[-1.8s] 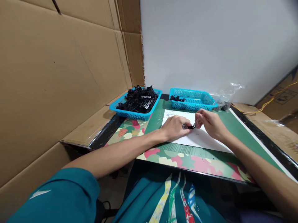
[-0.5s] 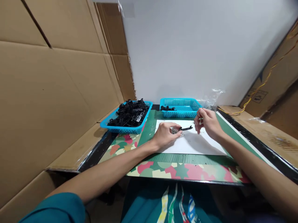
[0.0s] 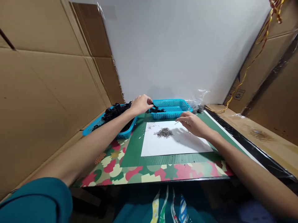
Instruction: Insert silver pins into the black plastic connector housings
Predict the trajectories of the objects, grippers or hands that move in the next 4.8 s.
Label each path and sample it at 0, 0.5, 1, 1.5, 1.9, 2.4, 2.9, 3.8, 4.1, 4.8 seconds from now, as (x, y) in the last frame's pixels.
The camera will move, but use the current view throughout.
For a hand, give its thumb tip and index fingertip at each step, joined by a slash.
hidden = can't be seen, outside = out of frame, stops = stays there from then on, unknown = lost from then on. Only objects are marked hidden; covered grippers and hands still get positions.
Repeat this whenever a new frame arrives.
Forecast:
black plastic connector housing: hidden hidden hidden hidden hidden (112, 105) (154, 123) (167, 127) (167, 128) (168, 132)
left hand: (153, 106)/(153, 104) (124, 113)/(120, 115) (120, 127)/(118, 127) (119, 127)/(117, 125) (117, 120)/(120, 113) (121, 107)/(121, 107) (160, 124)/(158, 123) (168, 131)/(168, 132) (168, 132)/(168, 133) (169, 134)/(170, 136)
right hand: (181, 121)/(176, 124) (175, 134)/(175, 136) (174, 135)/(175, 138) (173, 133)/(174, 135) (174, 132)/(173, 135) (173, 132)/(173, 135) (173, 133)/(174, 135) (168, 129)/(171, 130) (168, 130)/(169, 132) (170, 134)/(171, 136)

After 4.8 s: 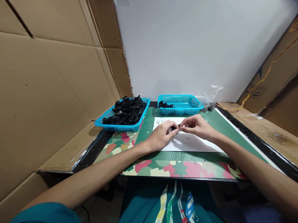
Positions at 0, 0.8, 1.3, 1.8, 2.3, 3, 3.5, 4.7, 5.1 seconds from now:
black plastic connector housing: (177, 127) (182, 131) stops
left hand: (179, 129)/(179, 131) (182, 132)/(179, 143) (182, 131)/(178, 143) stops
right hand: (180, 129)/(181, 131) (186, 131)/(188, 132) (186, 130)/(189, 132) (185, 129)/(190, 132) (185, 131)/(188, 134) (185, 129)/(187, 133) (187, 129)/(189, 134) (189, 131)/(190, 134) (185, 130)/(191, 134)

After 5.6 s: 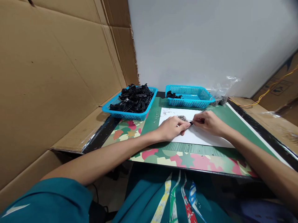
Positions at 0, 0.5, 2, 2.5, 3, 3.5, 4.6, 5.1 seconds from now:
left hand: (191, 124)/(183, 136) (190, 124)/(182, 135) (190, 123)/(182, 134) (191, 124)/(183, 134) (191, 123)/(183, 134) (191, 124)/(184, 134) (188, 125)/(192, 120) (188, 126)/(192, 120)
right hand: (193, 121)/(198, 127) (193, 122)/(198, 127) (192, 112)/(196, 120) (192, 112)/(195, 120) (192, 112)/(196, 120) (193, 112)/(196, 120) (196, 110)/(196, 119) (195, 110)/(196, 120)

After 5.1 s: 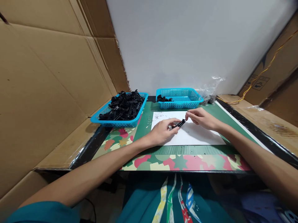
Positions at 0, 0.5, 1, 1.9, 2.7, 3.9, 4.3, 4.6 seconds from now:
black plastic connector housing: (181, 124) (182, 123) (181, 124) (174, 115) (175, 115) (175, 111) (172, 115) (174, 117)
left hand: (180, 129)/(183, 122) (179, 128)/(181, 121) (183, 130)/(183, 133) (176, 122)/(179, 122) (179, 122)/(177, 124) (176, 120)/(180, 121) (176, 121)/(170, 115) (177, 124)/(171, 113)
right hand: (185, 113)/(187, 122) (183, 117)/(187, 124) (189, 137)/(189, 137) (186, 128)/(187, 130) (180, 119)/(178, 124) (184, 123)/(183, 126) stops

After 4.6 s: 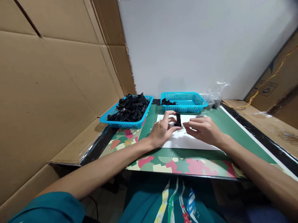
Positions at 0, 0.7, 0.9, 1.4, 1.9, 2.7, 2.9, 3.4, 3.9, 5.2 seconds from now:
black plastic connector housing: (178, 120) (180, 121) (180, 120) (182, 120) (182, 119) (182, 125) (183, 125) stops
thin metal rod tool: hidden (186, 133) (186, 133) (186, 133) (188, 130) (193, 126) (194, 126) (192, 126) (188, 126) (186, 122)
left hand: (180, 127)/(175, 116) (179, 128)/(180, 116) (179, 128)/(180, 115) (180, 128)/(184, 116) (181, 122)/(187, 122) (183, 123)/(186, 128) (182, 123)/(184, 132) stops

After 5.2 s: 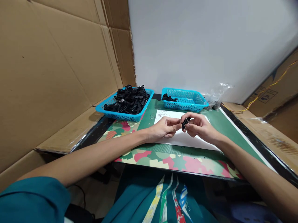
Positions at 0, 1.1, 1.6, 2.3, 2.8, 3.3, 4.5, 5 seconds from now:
black plastic connector housing: (185, 123) (183, 119) (182, 119) (184, 123) (184, 129) (182, 131) stops
thin metal rod tool: (188, 120) (185, 115) (185, 115) hidden hidden (185, 126) (186, 118) (187, 120)
left hand: (185, 125)/(186, 130) (183, 121)/(184, 126) (183, 122)/(183, 125) (185, 124)/(183, 125) (181, 131)/(179, 127) (180, 135)/(178, 133) stops
right hand: (185, 126)/(182, 123) (184, 121)/(179, 119) (182, 122)/(177, 120) (187, 125)/(184, 125) (193, 113)/(189, 119) (184, 117)/(184, 127) (179, 122)/(186, 133) (180, 123)/(184, 131)

